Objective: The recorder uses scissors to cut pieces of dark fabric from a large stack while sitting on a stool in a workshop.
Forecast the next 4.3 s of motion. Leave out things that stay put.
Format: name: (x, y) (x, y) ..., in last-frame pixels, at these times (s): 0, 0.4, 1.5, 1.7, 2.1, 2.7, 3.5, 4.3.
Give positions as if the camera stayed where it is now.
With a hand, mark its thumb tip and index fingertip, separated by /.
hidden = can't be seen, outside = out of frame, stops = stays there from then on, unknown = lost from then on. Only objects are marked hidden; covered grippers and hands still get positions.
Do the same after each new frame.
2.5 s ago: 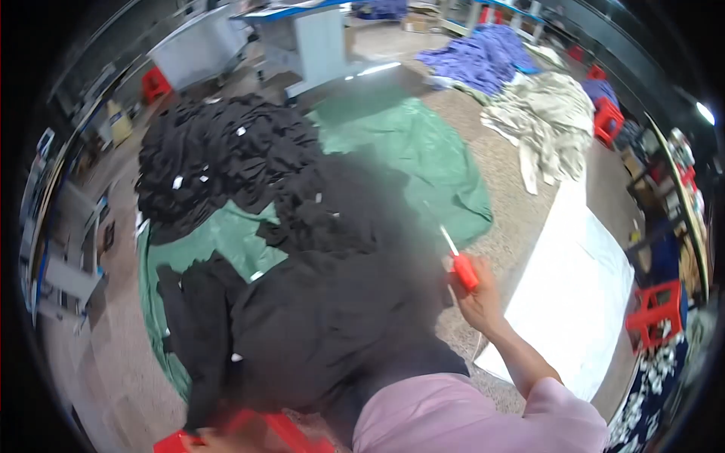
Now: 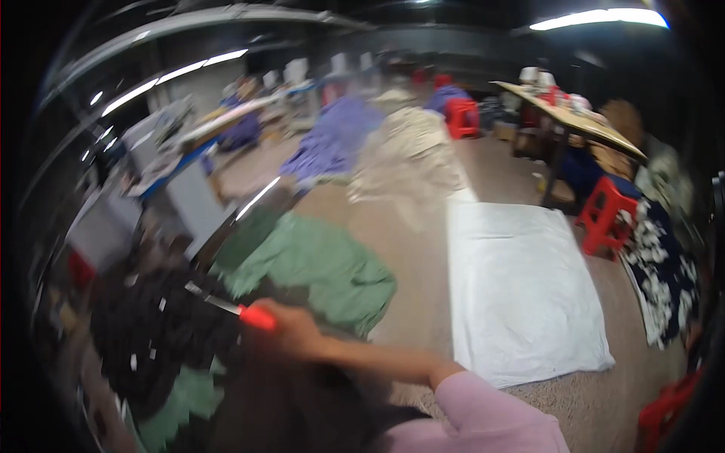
red-handled scissors: (245, 313) (289, 338) (312, 418) (310, 416) (323, 390) (314, 400) (340, 385) (355, 416)
black garment: (300, 391) (278, 427) (286, 427) (282, 425) (290, 422) (289, 431) (274, 428) (279, 437)
left hand: outside (252, 446)/(248, 441) (261, 418)/(258, 411) (260, 416)/(257, 410) (269, 394)/(265, 386) (268, 397)/(264, 392) (279, 452)/(270, 445) (326, 423)/(303, 413)
right hand: (266, 328)/(250, 308) (301, 356)/(287, 333) (330, 426)/(336, 409) (329, 424)/(333, 408) (336, 403)/(339, 389) (333, 409)/(339, 392) (350, 398)/(338, 378) (373, 422)/(353, 401)

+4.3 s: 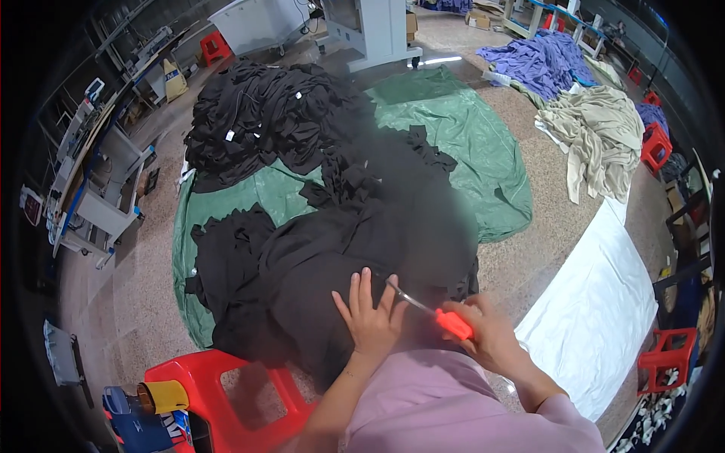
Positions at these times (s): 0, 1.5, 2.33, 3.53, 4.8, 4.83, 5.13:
red-handled scissors: (441, 317) (414, 296) (492, 274) (502, 244) (485, 242) stops
black garment: (346, 283) (349, 277) (353, 269) (219, 238) (231, 275) stops
left hand: (400, 300)/(390, 277) (407, 301)/(400, 275) (317, 154)/(315, 160) (125, 103)/(122, 110) (300, 318)/(295, 312) (301, 316)/(295, 309) (307, 314)/(300, 305)
right hand: (449, 334)/(453, 303) (426, 316)/(444, 304) (489, 285)/(497, 276) (484, 249)/(483, 244) (458, 240)/(455, 231) (453, 238)/(450, 229) (417, 232)/(413, 220)

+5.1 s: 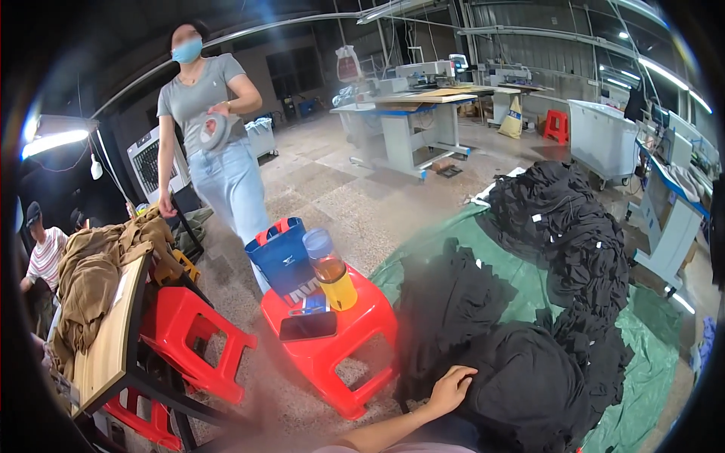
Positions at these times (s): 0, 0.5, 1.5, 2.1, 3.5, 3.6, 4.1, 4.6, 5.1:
black garment: (530, 383) (530, 383) (536, 405) (534, 405) (537, 405) (535, 403) (535, 405) (538, 408) (545, 410)
left hand: (469, 379)/(474, 370) (467, 378)/(470, 372) (541, 429)/(550, 422) (546, 421)/(552, 415) (564, 419)/(562, 418) (564, 414)/(561, 414) (562, 412)/(559, 414) (562, 418)/(558, 418) (552, 440)/(571, 427)
right hand: (563, 415)/(570, 407) outside/(566, 452) outside outside outside outside outside outside outside

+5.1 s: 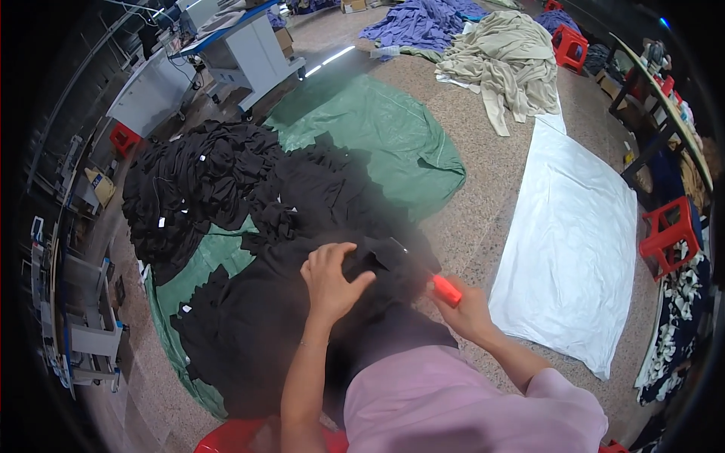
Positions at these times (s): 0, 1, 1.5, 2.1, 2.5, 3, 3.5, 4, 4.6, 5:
red-handled scissors: (438, 282) (431, 328) (431, 328) (476, 269) (469, 271) (461, 250) (429, 248) (405, 253) (389, 222) (468, 153)
black garment: (317, 294) (302, 309) (301, 306) (304, 298) (302, 291) (164, 326) (137, 360) (194, 340) stops
black garment: hidden hidden hidden hidden hidden (323, 303) (323, 303) (323, 303) (327, 295) (307, 290)
left hand: (364, 274)/(354, 251) (349, 309)/(319, 286) (351, 310)/(319, 285) (359, 257)/(356, 255) (372, 256)/(365, 243) (36, 264)/(35, 270) (130, 417)/(128, 417) (288, 310)/(272, 297) (281, 274)/(275, 269) (203, 306)/(206, 306)
right hand: (428, 295)/(438, 289) (440, 340)/(446, 330) (444, 341)/(451, 329) (466, 282)/(476, 277) (457, 283)/(468, 278) (454, 263)/(456, 259) (421, 263)/(421, 253) (399, 270)/(400, 242) (398, 240)/(386, 216) (435, 174)/(438, 141)

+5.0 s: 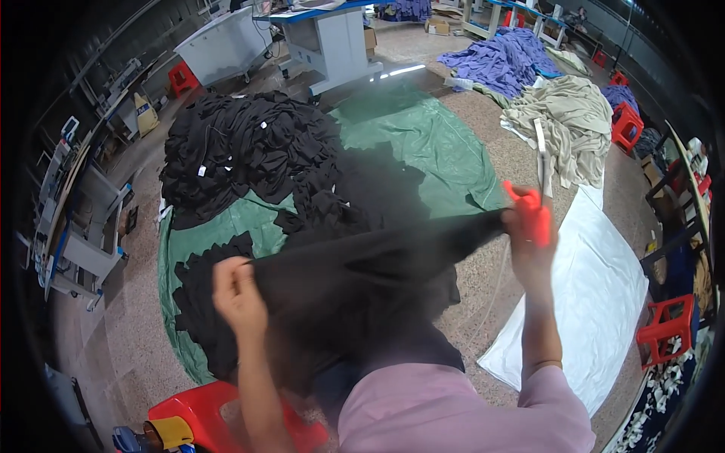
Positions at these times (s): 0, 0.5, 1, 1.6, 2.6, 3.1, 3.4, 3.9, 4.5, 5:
red-handled scissors: (537, 206) (433, 194) (398, 314) (390, 329) (410, 306) (400, 310) (400, 306) (391, 343) (391, 343) (413, 341)
black garment: (357, 283) (351, 325) (339, 316) (341, 316) (341, 318) (345, 316) (344, 318) (335, 311) stops
left hand: (246, 266)/(248, 267) (240, 302)/(239, 305) (337, 297)/(335, 284) (333, 294)/(332, 287) (349, 272)/(351, 262) (347, 274)/(346, 267) (347, 275)/(344, 267) (336, 322)/(321, 312) (344, 314)/(324, 304) (361, 338)/(354, 334)
right hand: (505, 215)/(516, 189) (425, 213)/(429, 186) (406, 328)/(402, 298) (396, 344)/(408, 331) (409, 321)/(420, 311) (403, 325)/(417, 315) (403, 321)/(417, 312) (398, 357)/(407, 343) (410, 362)/(412, 342) (421, 357)/(423, 342)

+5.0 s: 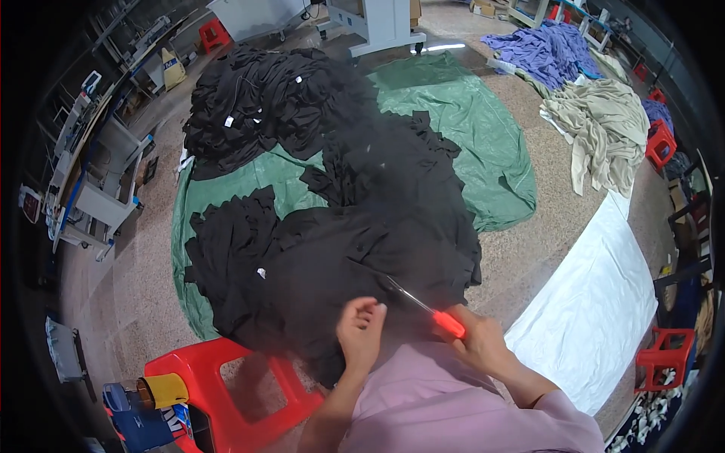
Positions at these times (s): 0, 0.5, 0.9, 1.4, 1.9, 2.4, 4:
red-handled scissors: (437, 316) (444, 328) (442, 332) (439, 330) (473, 315) (502, 287) (491, 253)
black garment: (357, 275) (362, 271) (365, 274) (367, 274) (361, 273) (370, 268) (167, 235)
left hand: (382, 306)/(375, 300) (383, 277)/(390, 286) (378, 287)/(386, 296) (380, 289)/(385, 296) (387, 288)/(390, 293) (418, 252)/(421, 250) (90, 274)/(90, 275)
right hand: (443, 334)/(448, 318) (460, 346)/(457, 329) (451, 350)/(460, 336) (454, 349)/(457, 335) (470, 332)/(479, 323) (491, 296)/(499, 290) (480, 262)/(485, 252)

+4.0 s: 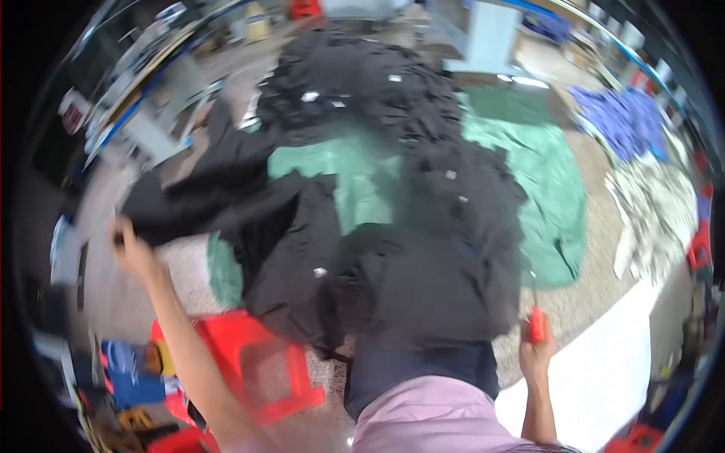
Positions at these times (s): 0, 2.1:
red-handled scissors: (536, 317) (601, 166)
black garment: (425, 283) (480, 240)
right hand: (525, 322)/(531, 314) (579, 185)/(622, 160)

